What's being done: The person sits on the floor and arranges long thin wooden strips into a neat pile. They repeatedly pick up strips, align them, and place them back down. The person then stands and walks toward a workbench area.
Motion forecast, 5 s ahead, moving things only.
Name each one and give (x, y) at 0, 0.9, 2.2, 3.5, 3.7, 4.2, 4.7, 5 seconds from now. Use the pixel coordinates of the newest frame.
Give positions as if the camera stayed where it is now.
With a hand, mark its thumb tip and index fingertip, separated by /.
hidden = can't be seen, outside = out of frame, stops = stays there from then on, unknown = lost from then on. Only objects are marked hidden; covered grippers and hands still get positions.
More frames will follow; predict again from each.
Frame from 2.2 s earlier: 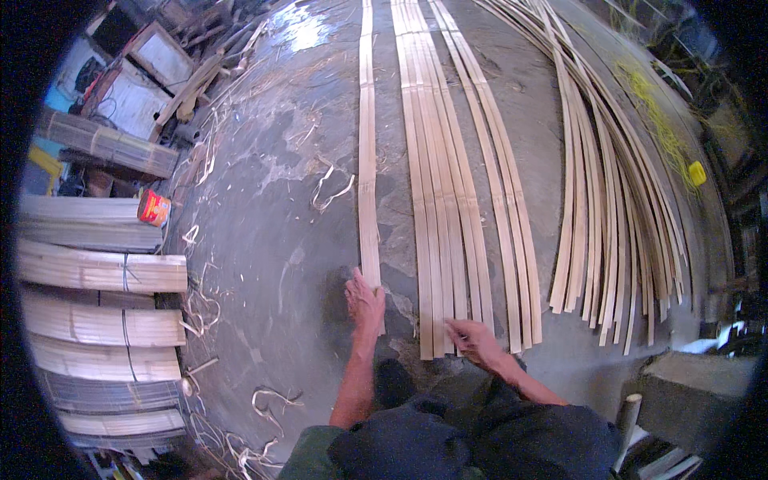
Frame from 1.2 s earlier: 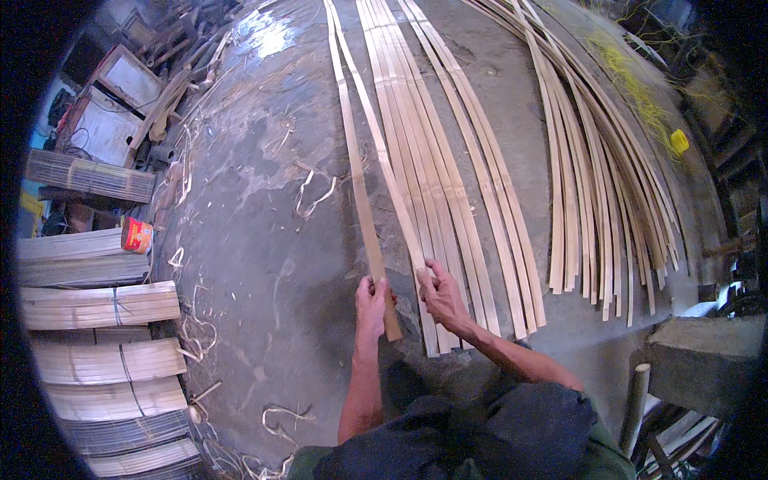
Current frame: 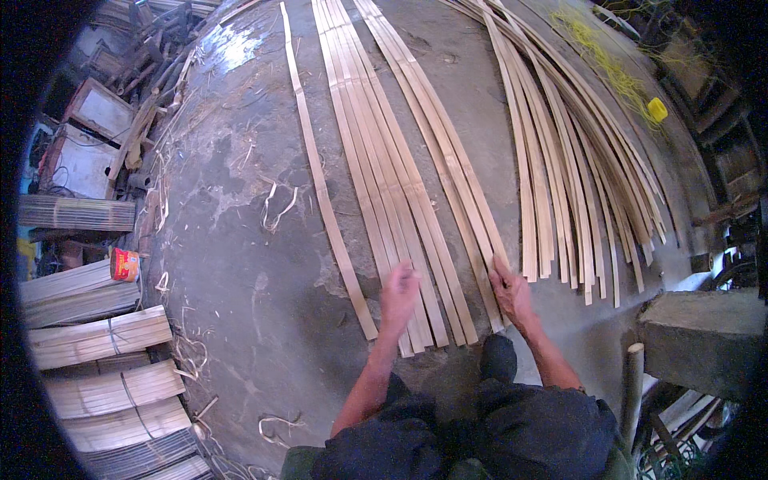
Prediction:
long thin wooden strip: (451, 162) (451, 152) (438, 186) (438, 166) (439, 163) (449, 167) stops
long thin wooden strip: (466, 158) (466, 158) (466, 158) (466, 158) (466, 158) (482, 148) (478, 155) (477, 159)
left hand: (415, 276)/(406, 264) (477, 257)/(475, 257) (459, 264)/(449, 260) (480, 267)/(453, 240) (480, 267)/(455, 241) (437, 286)/(426, 267) (355, 295)/(334, 283) (359, 293)/(339, 280)
right hand: (493, 273)/(497, 255) (486, 280)/(491, 261) (484, 292)/(491, 269) (480, 303)/(485, 278) (483, 298)/(490, 273) (520, 269)/(527, 250) (519, 268)/(523, 250) (519, 275)/(522, 255)

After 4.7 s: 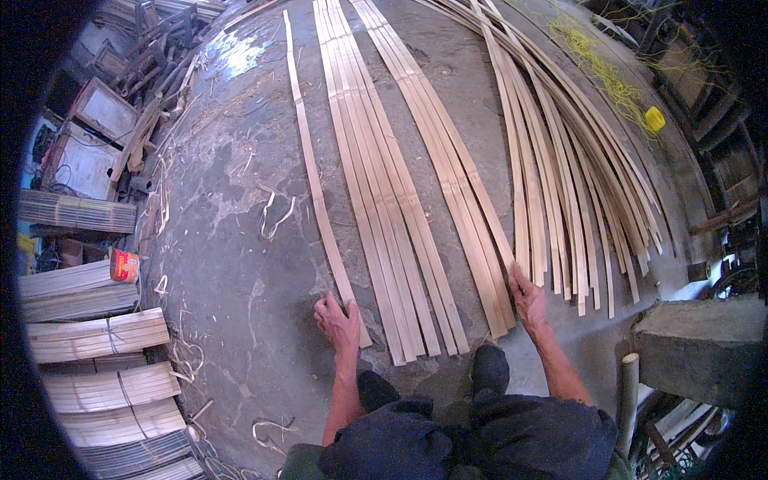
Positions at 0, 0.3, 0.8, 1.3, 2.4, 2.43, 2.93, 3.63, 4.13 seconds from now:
long thin wooden strip: (316, 188) (316, 190) (311, 190) (345, 173) (429, 180) (429, 181) (433, 185) (439, 193) (439, 193)
left hand: (350, 303)/(330, 291) (354, 301)/(335, 288) (346, 294)/(334, 290) (386, 266)/(383, 265) (471, 277)/(458, 275) (470, 279)/(457, 274) (476, 289)/(451, 263) (479, 288)/(477, 254) (483, 293)/(484, 262)
right hand: (513, 279)/(517, 261) (513, 286)/(516, 266) (512, 290)/(513, 273) (454, 312)/(452, 291) (474, 320)/(481, 295) (473, 320)/(480, 294) (474, 325)/(480, 297) (495, 305)/(502, 285) (509, 298)/(513, 278)

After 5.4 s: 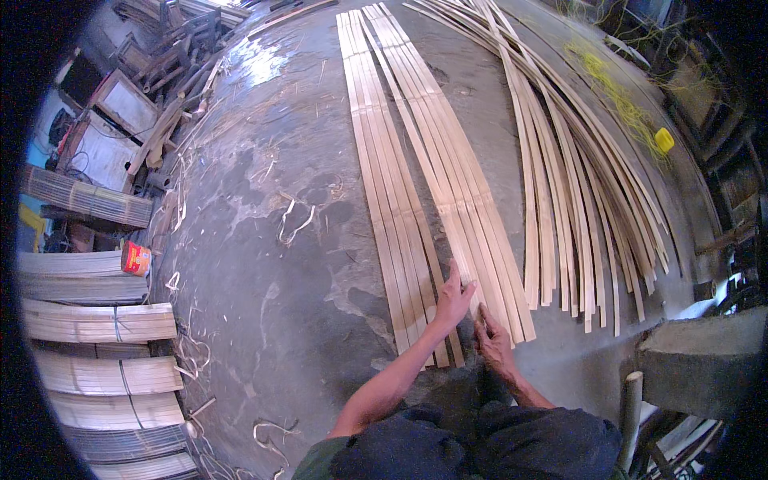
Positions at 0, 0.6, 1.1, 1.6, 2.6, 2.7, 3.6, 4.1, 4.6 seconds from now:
long thin wooden strip: (480, 178) (480, 178) (480, 178) (480, 178) (480, 178) (480, 178) (497, 176) (497, 184) (500, 176)
long thin wooden strip: (414, 198) (414, 198) (436, 200) (428, 198) stops
left hand: (473, 284)/(450, 261) (471, 285)/(450, 261) (452, 290)/(433, 269) (399, 282)/(377, 265) (401, 286)/(385, 270) (400, 286)/(385, 271) (500, 281)/(500, 249) (509, 278)/(507, 246) (490, 265)/(482, 236)
right hand: (478, 324)/(483, 306) (476, 323)/(481, 305) (465, 322)/(469, 303) (459, 328)/(465, 301) (461, 332)/(466, 309) (462, 331)/(467, 309) (529, 281)/(534, 266) (529, 285)/(534, 268) (524, 297)/(531, 277)

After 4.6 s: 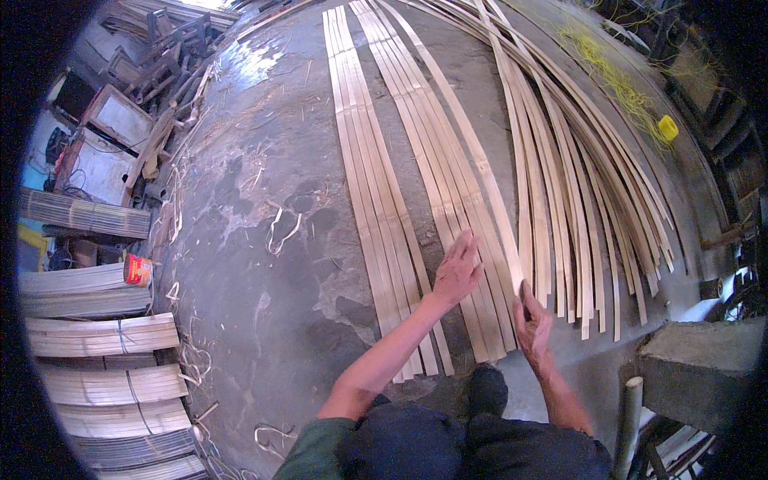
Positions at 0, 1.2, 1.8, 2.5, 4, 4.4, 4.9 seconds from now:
long thin wooden strip: (487, 174) (470, 177) (470, 177) (470, 177) (486, 189) (490, 195) (484, 185)
long thin wooden strip: (356, 210) (360, 210) (362, 194) (417, 199) (438, 197) stops
left hand: (480, 268)/(472, 237) (390, 289)/(373, 277) (402, 268)/(389, 265) (443, 278)/(434, 265) (498, 270)/(488, 231) unknown
right hand: (516, 302)/(523, 280) (455, 325)/(455, 307) (416, 348)/(422, 319) (456, 322)/(466, 300) (516, 285)/(520, 263) (515, 292)/(522, 266) (515, 299)/(521, 272)

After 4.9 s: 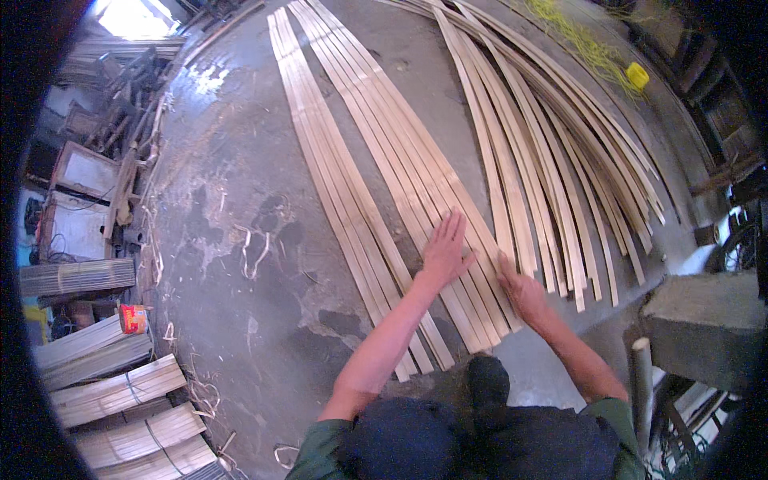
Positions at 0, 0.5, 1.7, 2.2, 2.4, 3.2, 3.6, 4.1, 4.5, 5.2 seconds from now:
long thin wooden strip: (448, 168) (448, 167) (427, 178) stops
long thin wooden strip: (392, 192) (392, 192) (364, 203) (362, 210) (341, 214) (291, 237) (297, 238) (309, 261) stops
left hand: (475, 252)/(460, 214) (476, 253)/(460, 215) (409, 296)/(393, 275) (412, 303)/(398, 282) (407, 300)/(391, 282) (372, 297)/(351, 282) (372, 303)/(353, 287) (403, 303)/(386, 279) (406, 304)/(388, 279) (372, 302)/(353, 286)
right hand: (501, 280)/(503, 251) (501, 280)/(505, 250) (435, 312)/(442, 291) (440, 318)/(448, 297) (435, 324)/(440, 301) (391, 359)/(385, 330) (402, 351)/(398, 338) (422, 338)/(419, 320) (431, 333)/(428, 310) (439, 327)/(435, 302)

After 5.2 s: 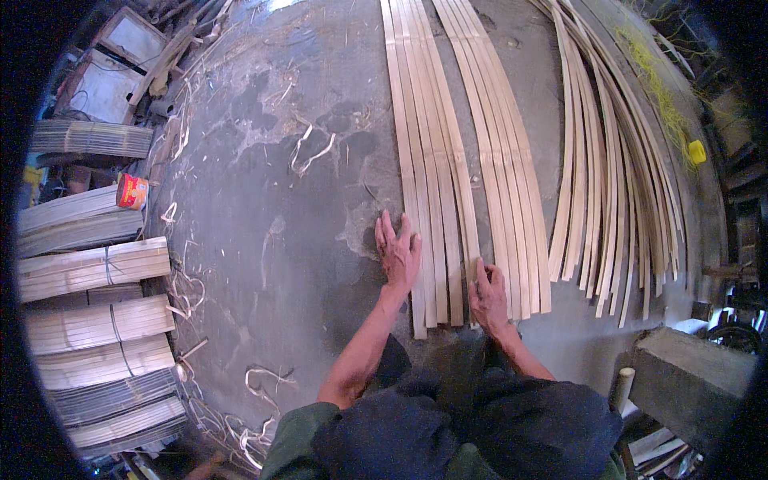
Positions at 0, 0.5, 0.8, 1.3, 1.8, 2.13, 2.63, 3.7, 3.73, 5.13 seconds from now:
long thin wooden strip: (460, 150) (463, 168) (465, 179) (465, 164) (472, 162) (467, 145) stops
left hand: (416, 239)/(403, 217) (416, 232)/(404, 210) (417, 227)/(403, 204) (465, 250)/(460, 219) (460, 245)/(454, 217) (458, 247)/(451, 217) (466, 254)/(462, 222) (471, 259)/(474, 230) stops
right hand: (473, 285)/(480, 260) (476, 282)/(481, 260) (477, 281)/(483, 258) (476, 282)/(481, 260) (478, 281)/(485, 256) (464, 330)/(471, 291) (464, 326)/(469, 289) (496, 281)/(498, 264) (495, 281)/(497, 264) (494, 264)/(507, 243)

